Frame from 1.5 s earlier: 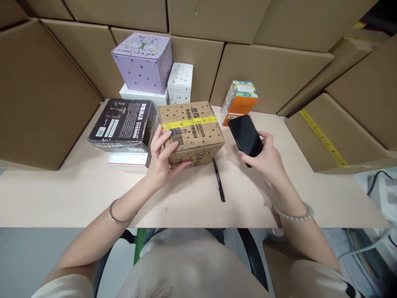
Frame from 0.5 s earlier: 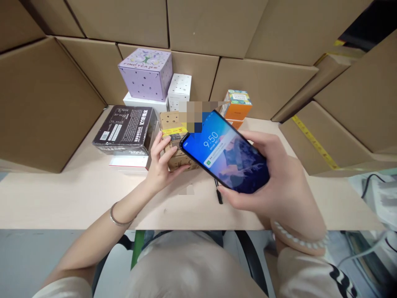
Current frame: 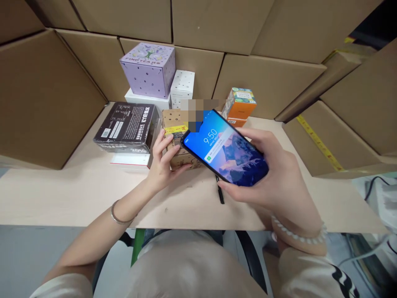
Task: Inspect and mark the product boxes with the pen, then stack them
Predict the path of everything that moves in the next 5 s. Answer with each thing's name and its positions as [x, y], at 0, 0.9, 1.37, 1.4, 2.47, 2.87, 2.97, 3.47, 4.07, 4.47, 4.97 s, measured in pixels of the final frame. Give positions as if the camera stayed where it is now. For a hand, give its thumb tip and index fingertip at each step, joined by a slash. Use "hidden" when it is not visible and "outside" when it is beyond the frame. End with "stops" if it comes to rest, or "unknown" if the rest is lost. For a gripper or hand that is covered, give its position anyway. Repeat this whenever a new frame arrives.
brown printed cardboard box with yellow tape: [177, 135] [193, 138] [192, 137] [192, 138] [115, 77] [103, 76] [102, 80] stops
black smartphone: [225, 149] [235, 146] [229, 151] [229, 151] [220, 163] [220, 163] [220, 163] [228, 152] stops
orange and teal Binking box: [240, 103] [240, 103] [240, 103] [240, 103] [240, 103] [240, 103] [240, 103] [240, 103] [240, 103] [238, 105] [212, 143]
left hand: [189, 166]/[178, 151] [187, 166]/[179, 151] [182, 161]/[158, 135] [182, 161]/[158, 135] [86, 100]/[80, 73] [83, 110]/[20, 64] [103, 126]/[53, 92] [191, 172]/[193, 171] [191, 171]/[195, 165] [189, 168]/[193, 161] [194, 174]/[190, 143]
right hand: [220, 178]/[230, 134] [229, 155]/[238, 143] [224, 160]/[233, 148] [223, 160]/[234, 148] [149, 117]/[148, 78] [192, 137]/[194, 119] [208, 146]/[215, 131] [224, 153]/[233, 147] [228, 113]/[257, 100] [227, 117]/[249, 109] [212, 155]/[221, 128]

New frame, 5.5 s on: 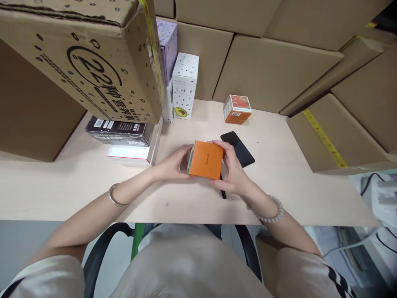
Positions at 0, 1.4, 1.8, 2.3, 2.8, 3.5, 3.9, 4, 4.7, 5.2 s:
black pen: [222, 187] [222, 187] [222, 187] [222, 187] [222, 187] [211, 177] [210, 169] [214, 166] [285, 137] [258, 180]
orange and teal Binking box: [205, 160] [196, 152] [203, 156] [202, 158] [203, 155] [193, 140] [181, 135] [181, 137] [190, 139] [203, 152]
left hand: [199, 178]/[203, 146] [192, 171]/[187, 133] [195, 186]/[186, 134] [196, 182]/[199, 150] [194, 180]/[193, 139] [180, 147]/[188, 141] [166, 133]/[189, 146] [166, 133]/[191, 149] [184, 154]/[195, 144] [199, 169]/[191, 150]
right hand: [208, 180]/[211, 142] [209, 162]/[206, 141] [219, 163]/[209, 145] [213, 171]/[209, 139] [213, 163]/[216, 131] [225, 162]/[220, 164] [225, 161]/[222, 161] [224, 160]/[221, 160] [244, 135]/[243, 147] [211, 162]/[214, 166]

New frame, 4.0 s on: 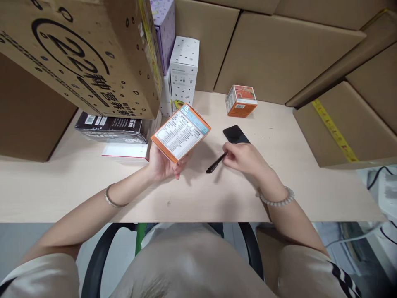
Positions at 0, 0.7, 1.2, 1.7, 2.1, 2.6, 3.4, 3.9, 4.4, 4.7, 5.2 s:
black smartphone: [236, 137] [236, 137] [236, 137] [236, 137] [236, 137] [236, 137] [236, 137] [236, 137] [238, 143] [236, 140] [224, 145]
black pen: [216, 163] [300, 132] [266, 180] [250, 183] [250, 184] [251, 183] [248, 187] [222, 176] [220, 173] stops
orange and teal Binking box: [181, 134] [191, 136] [205, 150] [207, 153] [208, 152] [207, 152] [198, 145] [189, 137] [185, 124] [183, 125] [186, 128]
left hand: [165, 129]/[192, 146] [185, 152]/[197, 140] [201, 167]/[192, 147] [203, 174]/[195, 148] [203, 175]/[194, 148] [203, 175]/[194, 148] [195, 159]/[187, 143] [187, 149]/[177, 136] [186, 138]/[177, 126] [187, 137]/[176, 127] [191, 144]/[178, 128]
right hand: [228, 157]/[224, 157] [252, 131]/[249, 143] [214, 160]/[218, 164] [211, 161]/[214, 167] [212, 161]/[212, 167] [212, 161]/[212, 167] [222, 154]/[218, 158] [216, 154]/[208, 154] [231, 149]/[243, 141] [230, 149]/[239, 134] [216, 161]/[233, 133]

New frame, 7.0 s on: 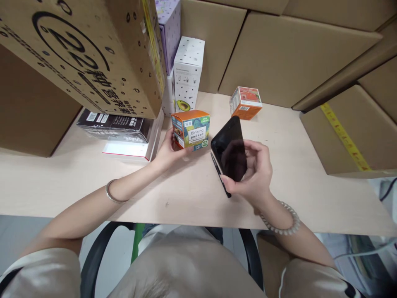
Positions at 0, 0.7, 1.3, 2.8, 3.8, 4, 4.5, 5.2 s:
black smartphone: [230, 151] [223, 152] [233, 137] [239, 149] [244, 153] stops
orange and teal Binking box: [190, 131] [191, 131] [187, 127] [187, 116] stops
orange and teal Binking box: [246, 103] [246, 103] [246, 103] [246, 103] [245, 105] [232, 124] [210, 147] [232, 138]
left hand: [194, 150]/[182, 130] [195, 149]/[182, 128] [182, 137]/[177, 126] [182, 131]/[188, 117] [204, 163]/[207, 147] [211, 165]/[207, 140] [208, 162]/[205, 137] [202, 164]/[196, 130]
right hand: [218, 174]/[240, 143] [213, 175]/[238, 143] [225, 151]/[240, 130] [231, 153]/[239, 146] [236, 118]/[257, 106] [222, 141]/[246, 124] [204, 165]/[228, 146] [237, 149]/[225, 143]

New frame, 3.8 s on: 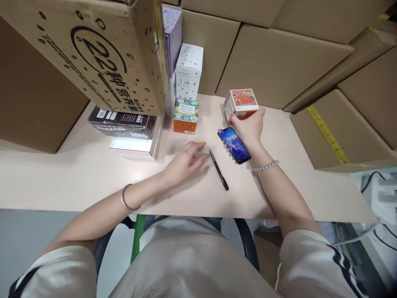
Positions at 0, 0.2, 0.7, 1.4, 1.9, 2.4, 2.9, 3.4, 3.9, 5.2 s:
black pen: [219, 170] [219, 170] [219, 170] [219, 170] [219, 170] [219, 170] [219, 170] [219, 170] [219, 170] [243, 179]
orange and teal Binking box: [241, 106] [229, 121] [211, 142] [232, 134] [210, 147] [220, 152] [216, 158] [221, 149] [218, 154] [205, 155]
left hand: [204, 158]/[207, 144] [210, 160]/[206, 138] [208, 156]/[205, 135] [203, 158]/[197, 127] [192, 148]/[192, 131] [200, 176]/[197, 130] [196, 196]/[201, 134] [205, 170]/[201, 130] [198, 151]/[204, 139] [188, 137]/[199, 144]
right hand: [232, 117]/[251, 107] [220, 138]/[242, 123] [203, 160]/[226, 142] [234, 144]/[223, 139] [221, 147]/[203, 157] [207, 167]/[207, 145] [218, 175]/[211, 159] [231, 145]/[214, 158] [213, 162]/[214, 146] [234, 152]/[233, 158]

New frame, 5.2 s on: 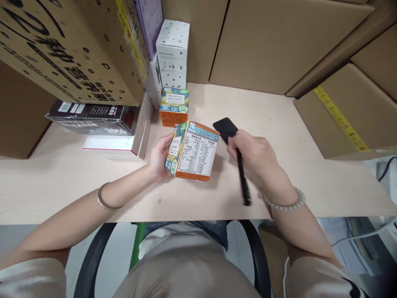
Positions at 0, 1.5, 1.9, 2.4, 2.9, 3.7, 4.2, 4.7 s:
black pen: [243, 175] [276, 160] [275, 162] [250, 172] [219, 170] [209, 174] stops
orange and teal Binking box: [192, 151] [198, 158] [198, 156] [187, 144] [186, 143] [179, 133] [177, 130] [177, 130]
left hand: [175, 131]/[190, 138] [184, 133]/[203, 137] [184, 133]/[202, 135] [168, 125]/[188, 128] [166, 125]/[185, 124] [153, 115]/[173, 109] stops
right hand: [231, 145]/[230, 152] [209, 155]/[223, 166] [210, 153]/[222, 164] [221, 142]/[216, 139] [220, 151]/[206, 143] [225, 148]/[235, 132] [218, 163]/[229, 122] [216, 175]/[234, 124]

